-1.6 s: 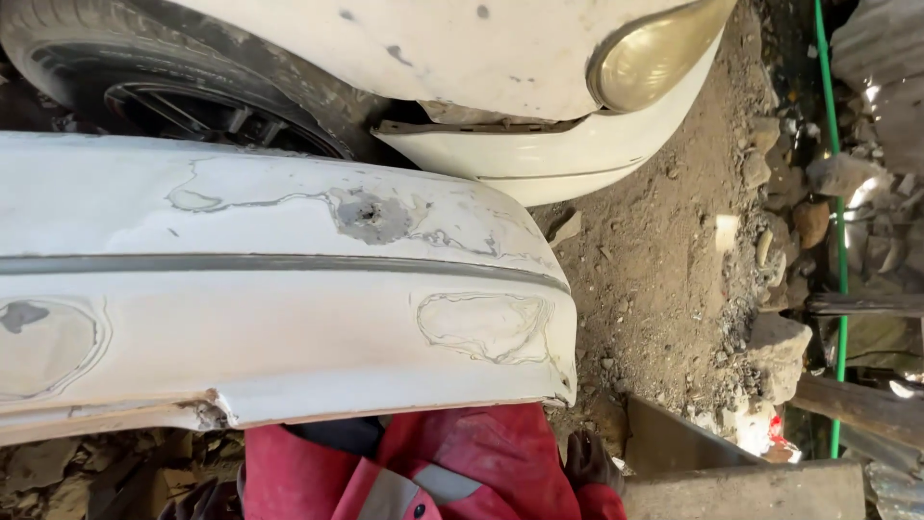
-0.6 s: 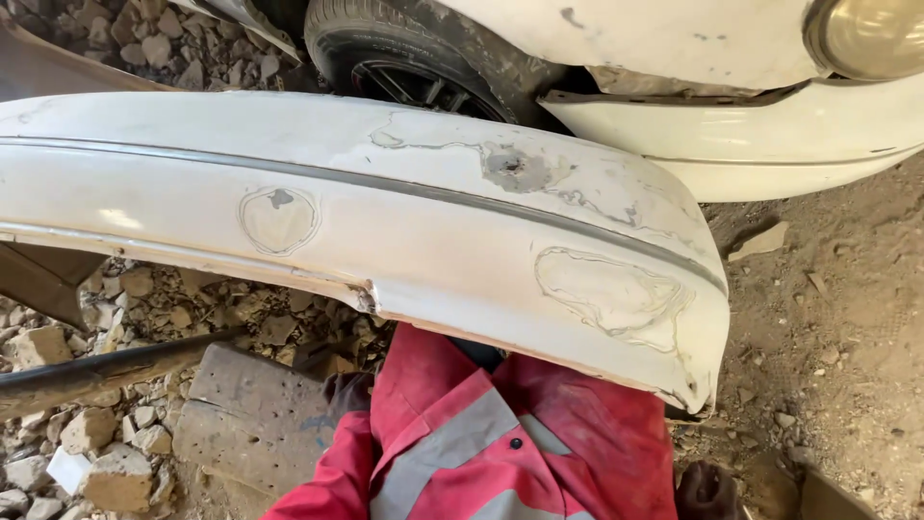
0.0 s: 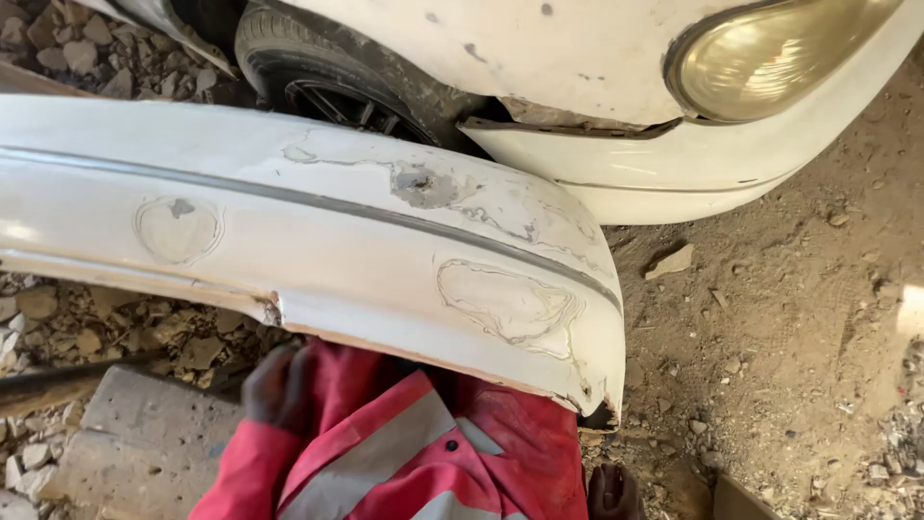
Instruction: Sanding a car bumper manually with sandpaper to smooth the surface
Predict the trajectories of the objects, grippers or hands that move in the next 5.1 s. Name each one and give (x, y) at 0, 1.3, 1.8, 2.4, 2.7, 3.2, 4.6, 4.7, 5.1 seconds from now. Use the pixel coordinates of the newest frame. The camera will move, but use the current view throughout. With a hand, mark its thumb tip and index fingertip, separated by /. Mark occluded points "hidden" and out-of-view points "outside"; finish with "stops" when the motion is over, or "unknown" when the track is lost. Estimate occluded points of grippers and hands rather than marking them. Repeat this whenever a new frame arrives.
folded piece of sandpaper: hidden (471, 330) (466, 338) (453, 323) (461, 336) (453, 325) (412, 307) (435, 321) (436, 311)
left hand: (316, 355)/(321, 365) (424, 355)/(418, 342) (424, 353)/(418, 345) (435, 358)/(428, 349) (433, 356)/(426, 347) (428, 356)/(424, 350) (431, 357)/(428, 353) (429, 358)/(426, 350) (426, 356)/(423, 341)
right hand: (599, 469)/(620, 465) (480, 331)/(475, 324) (471, 339)/(467, 331) (463, 324)/(458, 316) (465, 333)/(463, 327) (460, 325)/(457, 316) (428, 312)/(415, 303) (448, 326)/(437, 315) (451, 321)/(441, 307)

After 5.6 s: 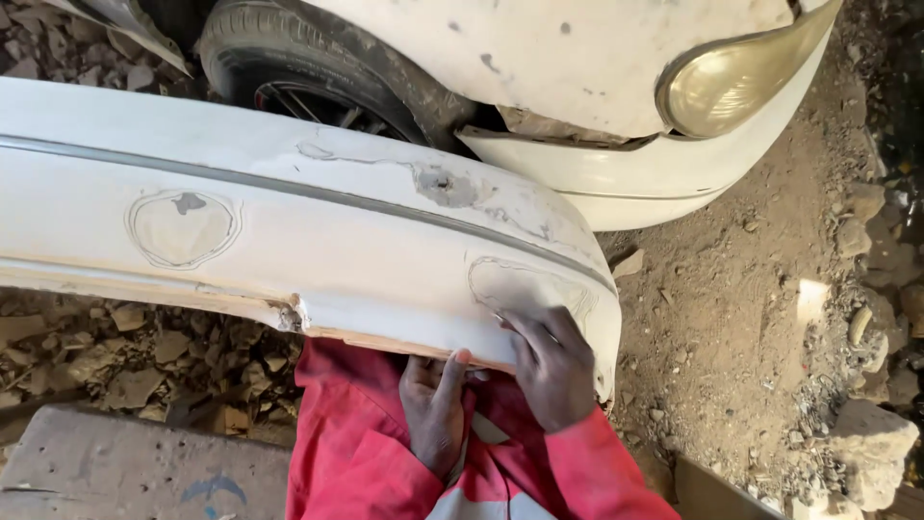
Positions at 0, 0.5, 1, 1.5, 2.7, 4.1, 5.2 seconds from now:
folded piece of sandpaper: (501, 321) (520, 322) (532, 321) (530, 321) (574, 349) (667, 477) (678, 438)
left hand: (462, 345)/(456, 339) (461, 345)/(457, 336) (462, 342)/(457, 334) (466, 344)/(463, 334) (463, 343)/(458, 329) (598, 427)/(607, 366) (599, 408)/(604, 349)
right hand: (515, 320)/(502, 305) (530, 330)/(520, 315) (541, 329)/(533, 314) (539, 327)/(531, 318) (579, 353)/(571, 342) (671, 472)/(670, 455) (683, 427)/(677, 412)

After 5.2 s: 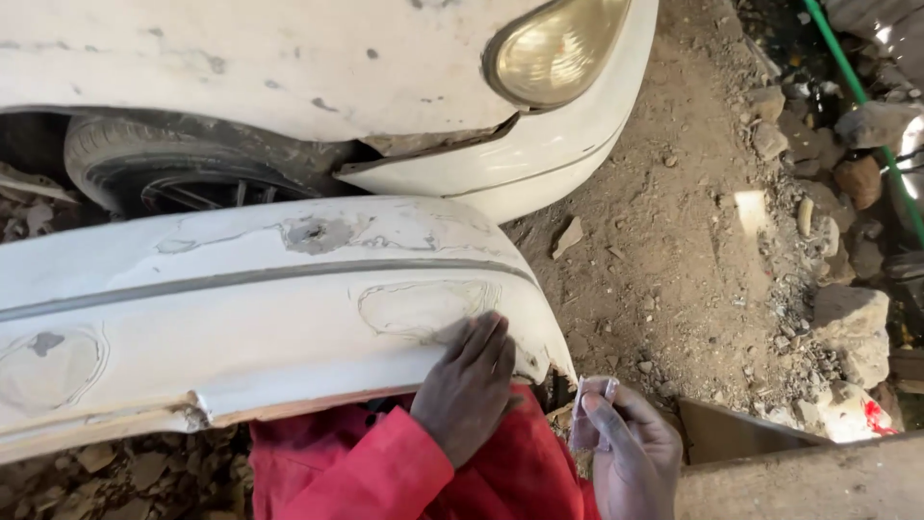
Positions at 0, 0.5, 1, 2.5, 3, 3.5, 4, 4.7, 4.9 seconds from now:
folded piece of sandpaper: (592, 410) (565, 397) (585, 397) (517, 324) (508, 289) (511, 316) (498, 303) (500, 303) (513, 331)
left hand: (531, 402)/(518, 344) (532, 397)/(527, 362) (547, 413)/(538, 359) (341, 367)/(341, 311) (338, 354)/(339, 309) stops
right hand: (591, 398)/(588, 384) (567, 383)/(567, 368) (589, 383)/(595, 369) (495, 312)/(505, 315) (492, 277)/(502, 282) (490, 298)/(500, 303) (486, 301)/(497, 302) (486, 295)/(495, 299) (496, 315)/(504, 320)

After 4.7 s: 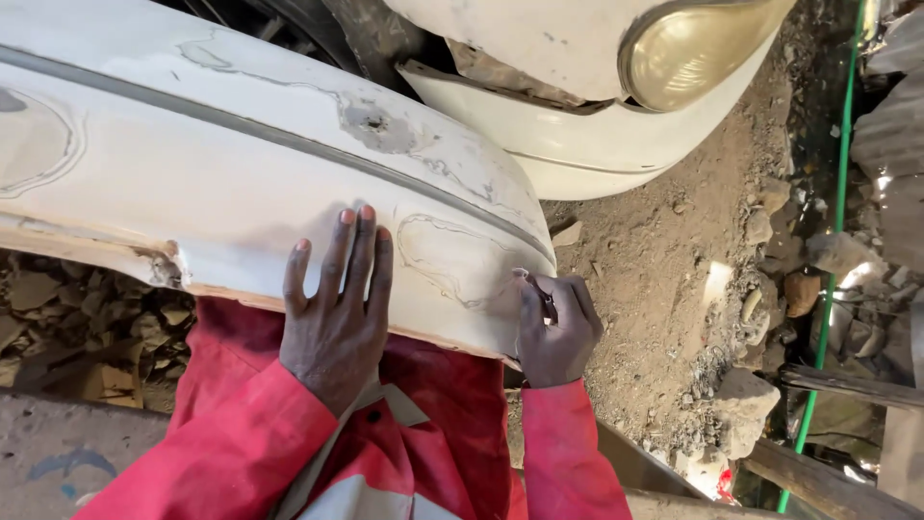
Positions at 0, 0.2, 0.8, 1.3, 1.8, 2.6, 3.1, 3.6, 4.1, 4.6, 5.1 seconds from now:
folded piece of sandpaper: (537, 293) (538, 326) (543, 300) (544, 328) (540, 329) (543, 326) (540, 328) (542, 316) (540, 295) (543, 309) (563, 304)
left hand: (365, 281)/(390, 235) (363, 281)/(386, 236) (369, 277)/(391, 233) (364, 275)/(385, 231) (364, 274)/(384, 233) (365, 275)/(383, 233) (362, 275)/(384, 232) (366, 277)/(383, 231) (365, 273)/(386, 231) (365, 274)/(388, 231) (421, 342)/(415, 260)
right hand: (527, 280)/(532, 287) (528, 303)/(531, 311) (531, 284)/(535, 291) (529, 305)/(535, 314) (524, 304)/(530, 316) (525, 304)/(532, 311) (524, 305)/(536, 319) (525, 298)/(532, 305) (528, 282)/(536, 290) (528, 288)/(536, 298) (567, 286)/(568, 283)

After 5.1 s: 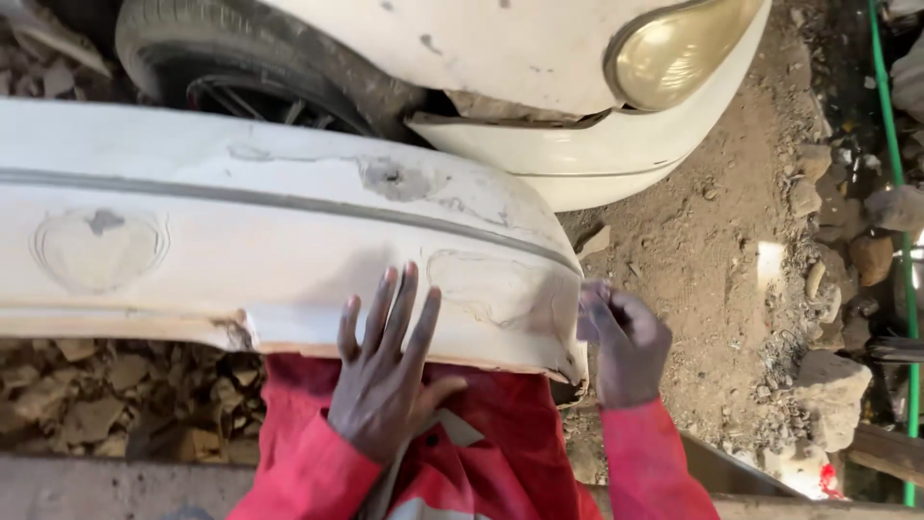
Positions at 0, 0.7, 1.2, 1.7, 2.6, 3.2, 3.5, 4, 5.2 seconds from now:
folded piece of sandpaper: (588, 311) (505, 360) (521, 258) (473, 255) (514, 270) (511, 260) (480, 268) (423, 256) (466, 263)
left hand: (457, 366)/(438, 293) (508, 382)/(512, 335) (525, 271)/(519, 275) (479, 259)/(474, 257) (507, 265)/(514, 269) (509, 260)/(509, 258) (474, 264)/(494, 266) (428, 258)/(431, 252) (458, 258)/(475, 260)
right hand: (587, 293)/(589, 290) (520, 382)/(516, 349) (470, 398)/(449, 393) (489, 369)/(470, 372) (500, 369)/(477, 374) stops

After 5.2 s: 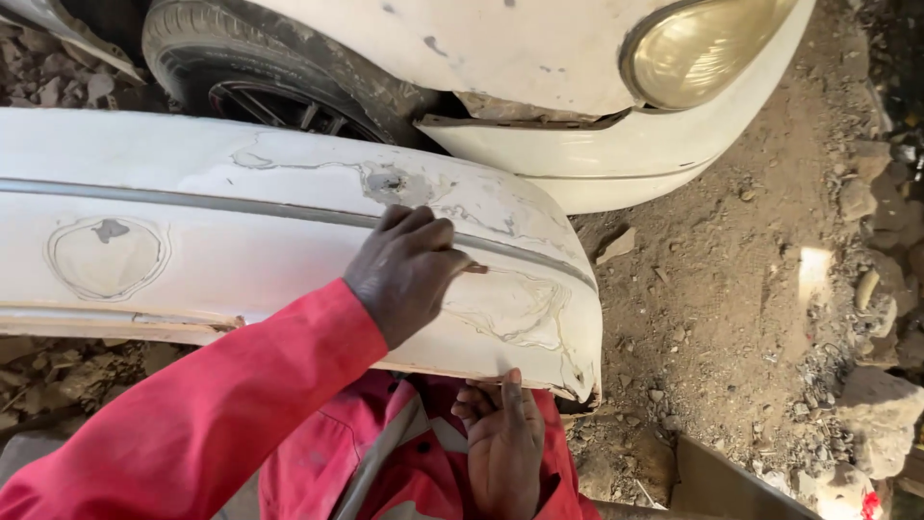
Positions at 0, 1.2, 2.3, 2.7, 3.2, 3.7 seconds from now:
folded piece of sandpaper: (475, 267) (572, 292) (599, 286) (577, 301) (562, 321) (541, 342)
left hand: (468, 261)/(485, 264) (561, 291)/(554, 286) (581, 289)/(587, 282) (574, 297)/(563, 301) (561, 310)/(547, 316) (543, 337)/(530, 341)
right hand: (517, 374)/(488, 379) (515, 375)/(485, 384) (518, 374)/(494, 382) (512, 376)/(499, 377) (512, 377)/(500, 382) (508, 393)/(528, 372)

